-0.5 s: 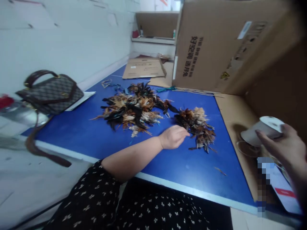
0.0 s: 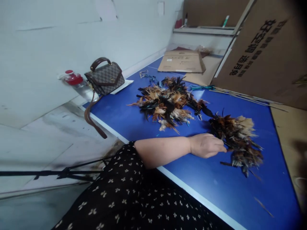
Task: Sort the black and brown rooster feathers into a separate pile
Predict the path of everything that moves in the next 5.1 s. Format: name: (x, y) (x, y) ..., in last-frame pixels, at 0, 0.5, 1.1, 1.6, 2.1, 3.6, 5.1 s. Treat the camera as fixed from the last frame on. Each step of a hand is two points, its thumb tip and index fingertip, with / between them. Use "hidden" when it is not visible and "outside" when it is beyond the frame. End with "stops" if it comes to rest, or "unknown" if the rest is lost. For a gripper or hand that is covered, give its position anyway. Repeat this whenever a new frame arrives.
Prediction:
tangled white ribbon: outside outside outside outside (281, 160) outside outside
left hand: (217, 150)/(225, 152) (216, 152)/(223, 154) (219, 150)/(230, 152) (238, 155)/(237, 156) (242, 158)/(240, 162) (273, 135)/(261, 135) (294, 111)/(278, 112)

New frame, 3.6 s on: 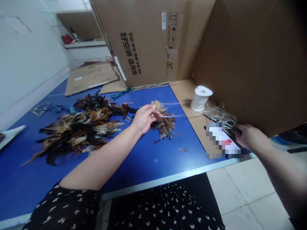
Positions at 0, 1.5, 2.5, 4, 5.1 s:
tangled white ribbon: (170, 115) (165, 96) (215, 112) (145, 127) (139, 133)
metal scissors: (225, 127) (219, 122) (196, 123) stops
left hand: (157, 105)/(155, 109) (158, 85)/(155, 89) (154, 140)/(157, 139) (137, 131)/(133, 130) (122, 127)/(121, 124)
right hand: (233, 131)/(232, 129) (234, 125)/(234, 125) (214, 100)/(215, 100) (161, 113)/(159, 105) (154, 124)/(150, 123)

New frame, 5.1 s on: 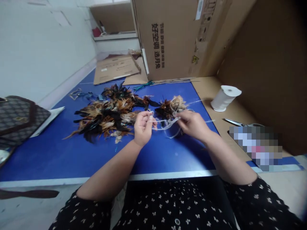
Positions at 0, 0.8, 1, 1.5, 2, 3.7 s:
tangled white ribbon: (169, 125) (176, 135) (177, 133) (176, 133) (179, 129) (177, 129)
left hand: (153, 117)/(150, 115) (156, 121)/(157, 110) (151, 121)/(156, 108) (144, 112)/(152, 102) (151, 115)/(148, 110) (91, 94)/(100, 99)
right hand: (179, 119)/(174, 117) (171, 120)/(168, 119) (172, 120)/(170, 121) (170, 118)/(171, 118) (172, 101)/(173, 100) (191, 104)/(193, 111)

